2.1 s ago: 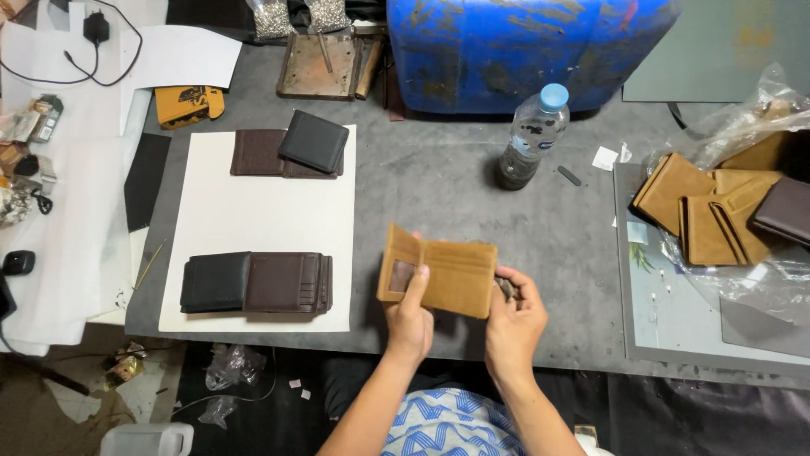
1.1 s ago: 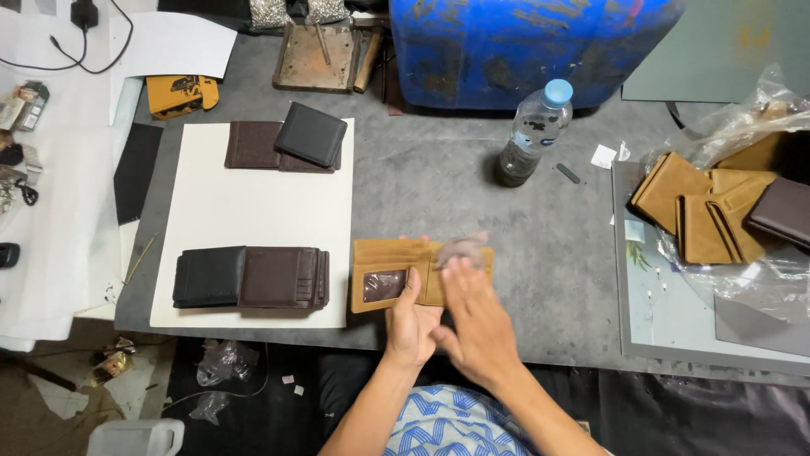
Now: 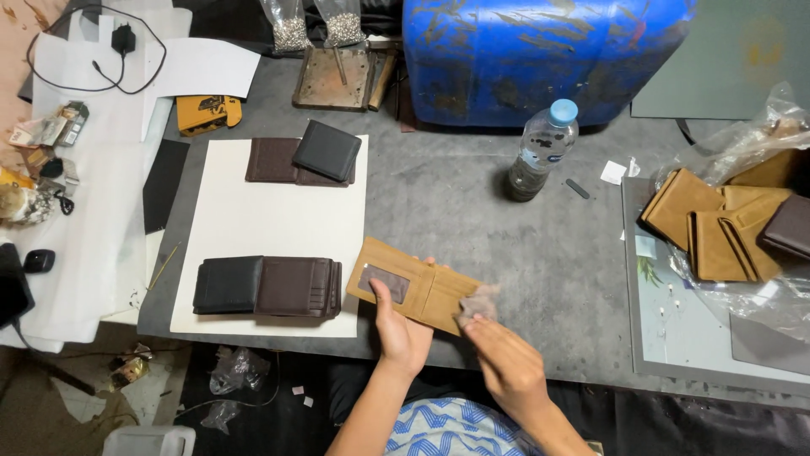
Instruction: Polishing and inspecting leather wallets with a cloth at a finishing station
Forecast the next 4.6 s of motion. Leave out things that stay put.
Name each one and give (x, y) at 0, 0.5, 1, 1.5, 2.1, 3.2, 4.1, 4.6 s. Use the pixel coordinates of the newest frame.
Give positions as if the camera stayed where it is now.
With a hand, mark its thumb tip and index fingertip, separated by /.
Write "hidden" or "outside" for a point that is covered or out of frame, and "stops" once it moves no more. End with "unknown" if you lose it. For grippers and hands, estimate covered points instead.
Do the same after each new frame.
tan leather bifold wallet: (419, 288) (437, 326) (457, 338) (452, 331) (440, 315) (447, 324) (438, 320) (441, 322)
small gray-brown polishing cloth: (478, 305) (454, 311) (479, 262) (434, 275) (464, 266) (495, 330) (454, 279) (455, 315)
left hand: (371, 280)/(415, 261) (386, 280)/(403, 250) (417, 284)/(456, 263) (384, 274)/(470, 275) (406, 265)/(435, 255) (428, 278)/(400, 245) (441, 296)/(400, 247) (446, 299)/(410, 241)
right hand: (479, 342)/(467, 329) (467, 321)/(455, 304) (481, 297)/(476, 264) (417, 352)/(405, 303) (444, 326)/(441, 283) (474, 321)/(470, 317) (461, 324)/(451, 290) (468, 351)/(453, 326)

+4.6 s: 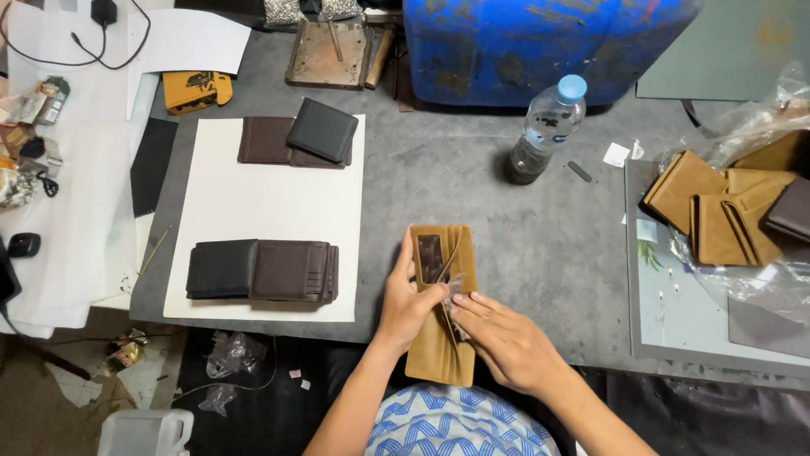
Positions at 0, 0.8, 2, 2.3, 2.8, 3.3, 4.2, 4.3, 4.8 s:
tan leather bifold wallet: (440, 308) (435, 308) (435, 319) (430, 315) (422, 302) (437, 324) (425, 314) (422, 304) (419, 275)
small gray-brown polishing cloth: (456, 301) (497, 256) (469, 270) (452, 341) (461, 377) (447, 265) (451, 373) (466, 382) (442, 283)
left hand: (446, 285)/(409, 226) (450, 278)/(391, 236) (436, 305)/(405, 243) (432, 290)/(389, 228) (421, 282)/(402, 232) (453, 294)/(411, 237) (421, 266)/(396, 233) (413, 261)/(392, 229) (404, 269)/(410, 250)
right hand: (468, 338)/(453, 313) (527, 262)/(509, 245) (475, 299)/(471, 282) (463, 391)/(442, 372) (484, 395)/(458, 384) (461, 293)/(449, 274) (468, 385)/(452, 389) (496, 372)/(472, 390) (407, 357)/(414, 303)

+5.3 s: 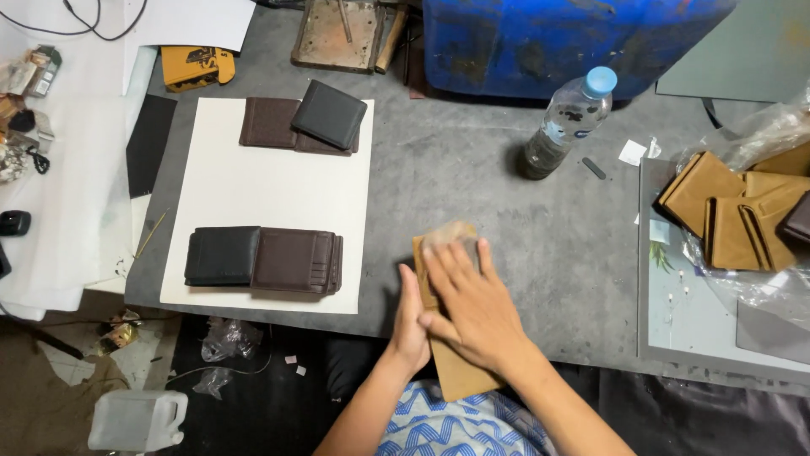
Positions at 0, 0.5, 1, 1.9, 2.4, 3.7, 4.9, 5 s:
tan leather bifold wallet: (451, 317) (446, 312) (441, 303) (418, 271) (433, 286) (494, 285) stops
small gray-brown polishing cloth: (448, 236) (454, 238) (448, 241) (491, 322) (492, 309) (486, 338) (471, 371) (491, 345)
tan leather card holder: hidden hidden hidden (442, 309) (449, 324) (451, 285) (432, 285) (445, 295)
left hand: (410, 259)/(436, 243) (425, 259)/(442, 258) (415, 263)/(471, 253) (408, 282)/(403, 218) (399, 287)/(426, 228) (412, 246)/(458, 234) (382, 255)/(405, 260) (397, 260)/(422, 266)
right hand: (413, 320)/(425, 252) (450, 287)/(460, 235) (447, 297)/(434, 264) (484, 326)/(484, 307) (468, 306)/(479, 316) (527, 317)/(503, 315) (487, 364)/(470, 351) (472, 349)/(490, 310)

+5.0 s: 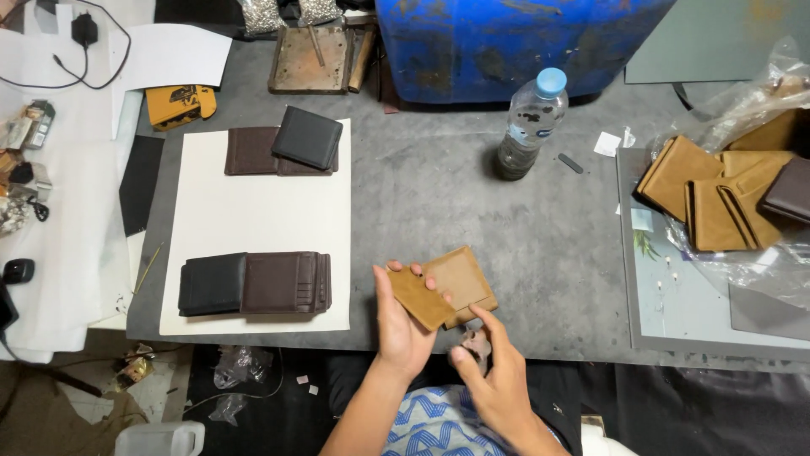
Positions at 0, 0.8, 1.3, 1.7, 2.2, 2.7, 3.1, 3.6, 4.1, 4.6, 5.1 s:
tan leather bifold wallet: (462, 284) (464, 285) (457, 276) (456, 283) (403, 302) (401, 292) (393, 290) (395, 293) (395, 293) (390, 289) (412, 292)
small gray-brown polishing cloth: (476, 343) (527, 362) (535, 349) (469, 345) (479, 314) (474, 270) (439, 300) (460, 273) (438, 296) (468, 267) (454, 361)
tan leather card holder: (419, 298) (539, 308) (562, 287) (558, 274) stops
left hand: (374, 269)/(399, 271) (465, 294)/(444, 249) (435, 252)/(437, 249) (415, 283)/(444, 260) (444, 349)/(454, 282) (343, 268)/(386, 241) (333, 273)/(383, 246) (336, 275)/(385, 243) (333, 277)/(386, 244) (313, 273)/(360, 237) (359, 271)/(388, 245)
right hand: (457, 349)/(473, 308) (539, 335)/(542, 350) (563, 318)/(545, 327) (488, 305)/(471, 320) (475, 315)/(467, 297) (451, 317)/(445, 295) (433, 366)/(421, 329) (455, 327)/(445, 298) (456, 344)/(436, 318) (498, 286)/(480, 270) (450, 318)/(435, 283)

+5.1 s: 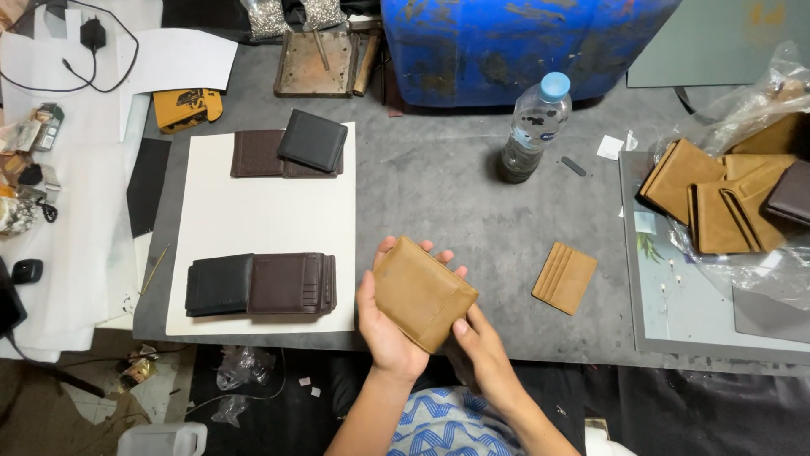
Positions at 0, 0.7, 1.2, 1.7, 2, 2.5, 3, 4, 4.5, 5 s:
tan leather bifold wallet: (421, 293) (471, 328) (461, 324) (469, 338) (467, 338) (456, 339) (464, 344) (467, 310) stops
small gray-brown polishing cloth: (461, 362) (503, 380) (494, 381) (508, 320) (508, 319) hidden hidden (511, 332) stops
left hand: (368, 272)/(397, 245) (493, 346)/(464, 262) (461, 288)/(450, 256) (464, 298)/(455, 291) (461, 299)/(424, 253) (474, 309)/(435, 251) (470, 311)/(437, 251) (455, 299)/(444, 313) (455, 300)/(448, 311) (456, 299)/(455, 303)
right hand: (457, 320)/(442, 284) (489, 319)/(468, 336) (492, 320)/(470, 304) (478, 304)/(475, 319) (482, 304)/(481, 327) (479, 318)/(489, 344) (494, 312)/(487, 332) (480, 332)/(490, 284) (485, 334)/(490, 289) (494, 339)/(492, 291)

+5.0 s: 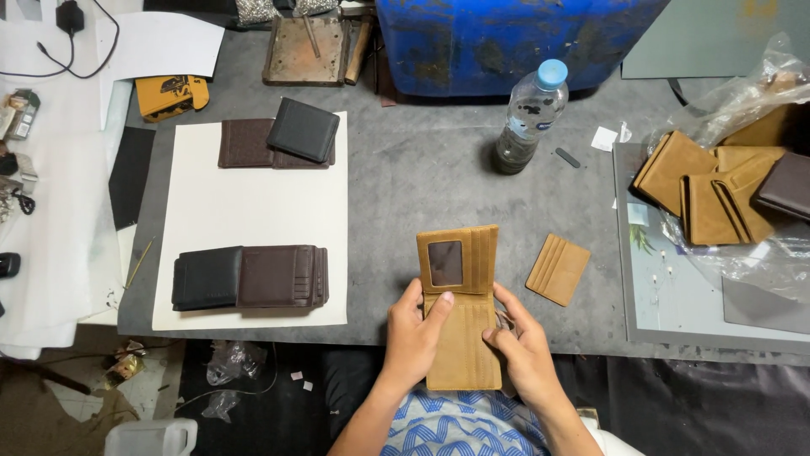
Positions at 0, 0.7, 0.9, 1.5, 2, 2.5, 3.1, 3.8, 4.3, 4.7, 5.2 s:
tan leather bifold wallet: (461, 305) (444, 296) (447, 295) (446, 295) (433, 292) (390, 318) (398, 312) (394, 288) (386, 287) (388, 289) (417, 290)
small gray-brown polishing cloth: (502, 324) (553, 296) (553, 295) (556, 292) (577, 324) (558, 327) (523, 354) (528, 349) (499, 377) (493, 374) (507, 298)
tan leather card holder: (558, 269) (558, 269) (558, 269) (558, 269) (558, 263) (567, 284) (508, 297) (482, 307) (456, 324) (454, 323) (457, 329)
left hand: (450, 293)/(450, 297) (435, 288)/(439, 279) (438, 288)/(442, 280) (436, 287)/(441, 282) (410, 278)/(427, 271) (389, 295)/(404, 315) (362, 297)/(425, 312) (408, 316)/(419, 255) (408, 320)/(420, 259) (389, 327)/(432, 269) (454, 331)/(463, 284)
right hand: (488, 332)/(486, 284) (541, 290)/(542, 262) (540, 291)/(542, 264) (541, 290)/(549, 265) (553, 276)/(580, 230) (576, 284)/(589, 273) (519, 317)/(521, 305) (496, 335)/(513, 305) (481, 338)/(486, 306) (485, 326)/(492, 299) (462, 293)/(497, 283)

